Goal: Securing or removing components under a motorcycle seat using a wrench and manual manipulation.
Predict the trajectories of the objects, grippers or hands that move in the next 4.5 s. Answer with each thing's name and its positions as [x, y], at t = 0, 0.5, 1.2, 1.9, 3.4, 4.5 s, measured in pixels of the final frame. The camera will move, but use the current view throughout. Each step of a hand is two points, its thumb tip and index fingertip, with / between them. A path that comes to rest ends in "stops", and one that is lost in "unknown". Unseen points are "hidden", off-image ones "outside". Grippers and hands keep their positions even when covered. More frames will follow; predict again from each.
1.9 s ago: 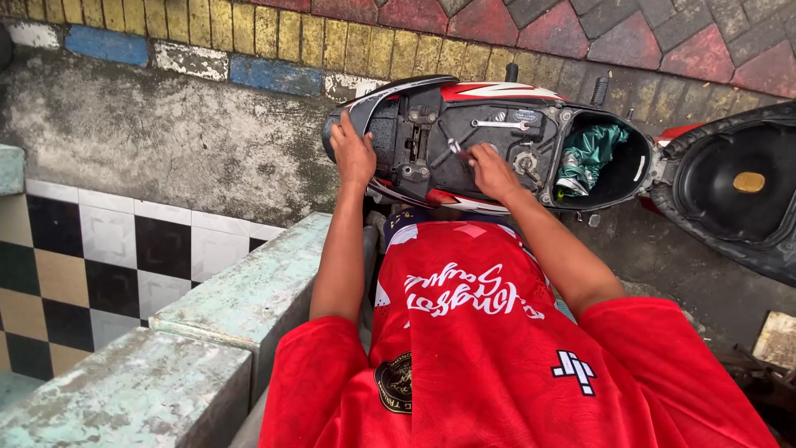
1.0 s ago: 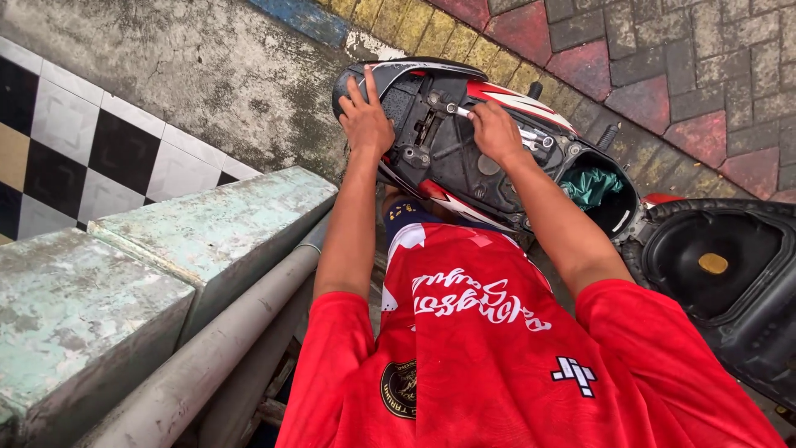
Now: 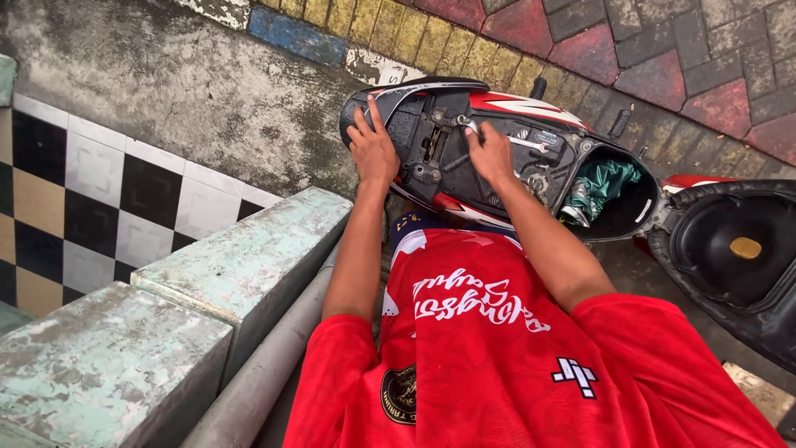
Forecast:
silver double ring wrench: [504, 136] [511, 132] [508, 120] [492, 119] [491, 136] [486, 131]
left hand: [378, 145]/[367, 98] [375, 144]/[367, 97] [372, 136]/[366, 96] [386, 144]/[362, 124] [390, 137]/[369, 126] [390, 137]/[372, 128]
right hand: [467, 134]/[473, 142] [470, 122]/[472, 123] [462, 121]/[468, 128] [453, 131]/[469, 121] [460, 142]/[476, 126] [469, 132]/[462, 122]

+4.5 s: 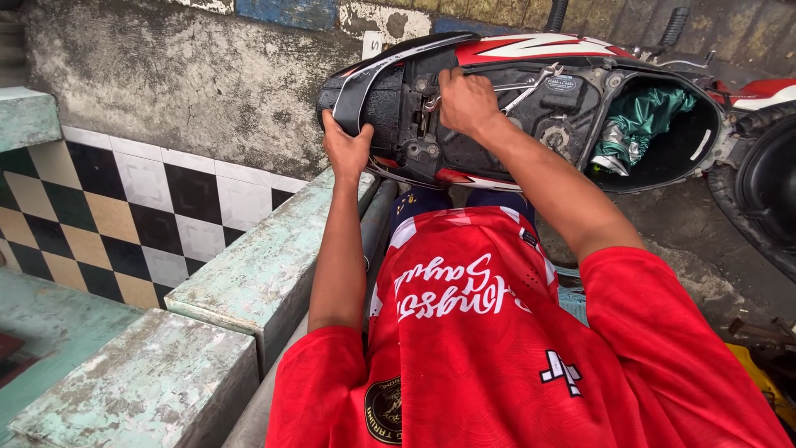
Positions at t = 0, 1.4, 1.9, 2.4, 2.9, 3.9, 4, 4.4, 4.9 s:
right hand: [459, 98]/[450, 87] [445, 99]/[452, 87] [441, 101]/[451, 91] [439, 99]/[449, 93] [435, 91]/[447, 88] [435, 88]/[452, 90] [441, 96]/[452, 88] stops

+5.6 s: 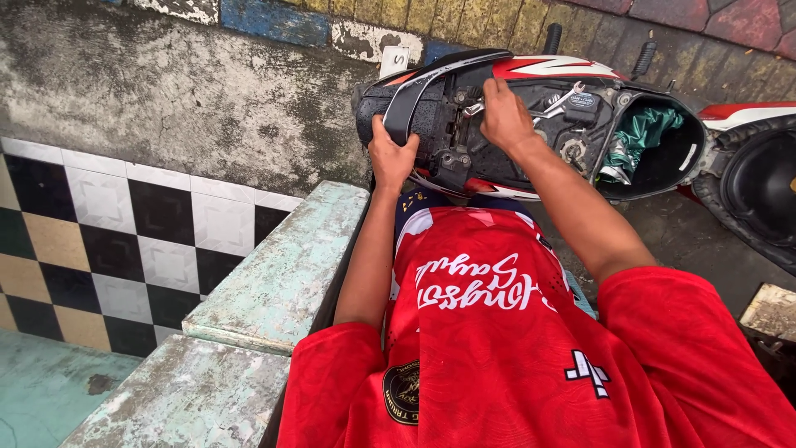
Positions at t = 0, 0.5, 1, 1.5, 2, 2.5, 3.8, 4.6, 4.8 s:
silver double ring wrench: [510, 111] [556, 163] [553, 187] [555, 177] [537, 146] [535, 124] [541, 117] stops
small steel bolt: hidden [535, 133] [534, 163] [531, 157] [510, 124] [501, 100] [497, 108] [496, 83] [490, 81]
left hand: [412, 135]/[389, 120] [394, 119]/[365, 85] [398, 92]/[401, 58] [403, 104]/[410, 60] [403, 98]/[410, 56] [405, 96]/[410, 61] [408, 103]/[404, 61] stops
right hand: [502, 119]/[488, 99] [534, 137]/[545, 134] [529, 170]/[540, 166] [528, 162]/[537, 158] [511, 128]/[514, 123] [505, 105]/[508, 101] [500, 115]/[495, 111] [502, 91]/[501, 89] [494, 89]/[493, 87]

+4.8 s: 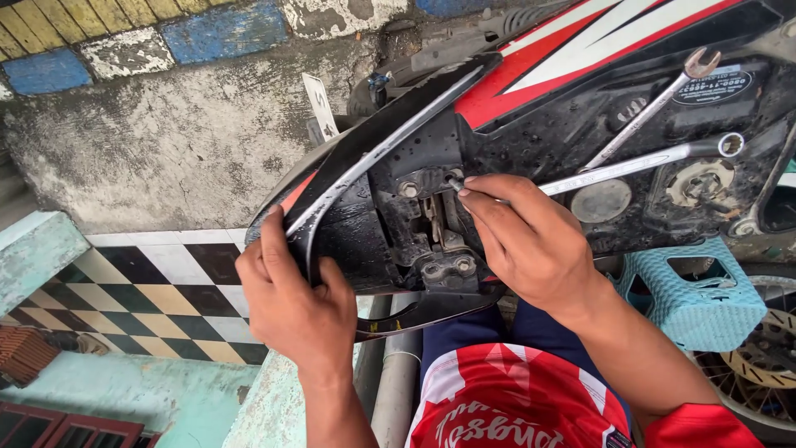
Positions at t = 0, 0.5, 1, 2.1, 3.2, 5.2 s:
small steel bolt: [456, 185] [481, 192] [496, 187] [467, 186] [443, 181] hidden
left hand: [317, 268]/[270, 210] [307, 262]/[272, 210] [307, 266]/[273, 210] [307, 265]/[273, 208] [309, 268]/[268, 207] [320, 228]/[292, 192]
right hand: [470, 204]/[468, 197] [494, 203]/[491, 204] [507, 195]/[510, 195] [477, 201]/[477, 197] [448, 179]/[457, 188] unknown

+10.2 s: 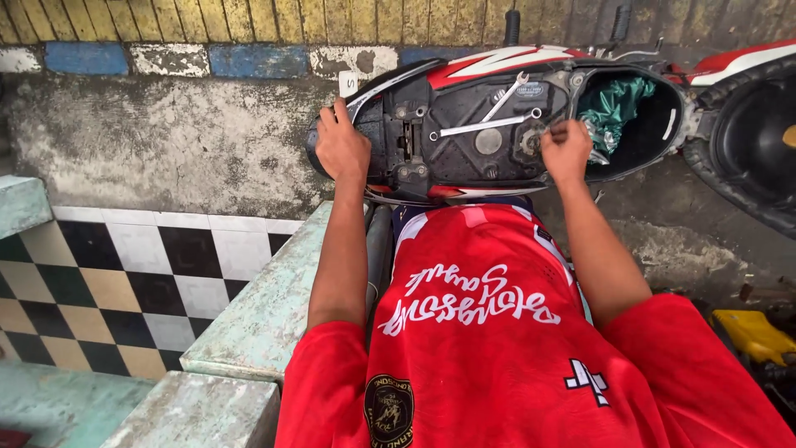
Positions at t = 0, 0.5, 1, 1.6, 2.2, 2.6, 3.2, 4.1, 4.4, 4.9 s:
small steel bolt: [551, 132] [438, 109] [425, 106] hidden hidden hidden hidden [419, 113] [417, 110] hidden
right hand: [547, 131]/[554, 128] [445, 112]/[440, 104] [430, 107]/[425, 106] [425, 113]/[428, 111] [428, 114]/[428, 110] [424, 112]/[432, 109] [420, 116]/[433, 114] [441, 110]/[446, 106] [427, 112]/[434, 115] [423, 115]/[429, 112]

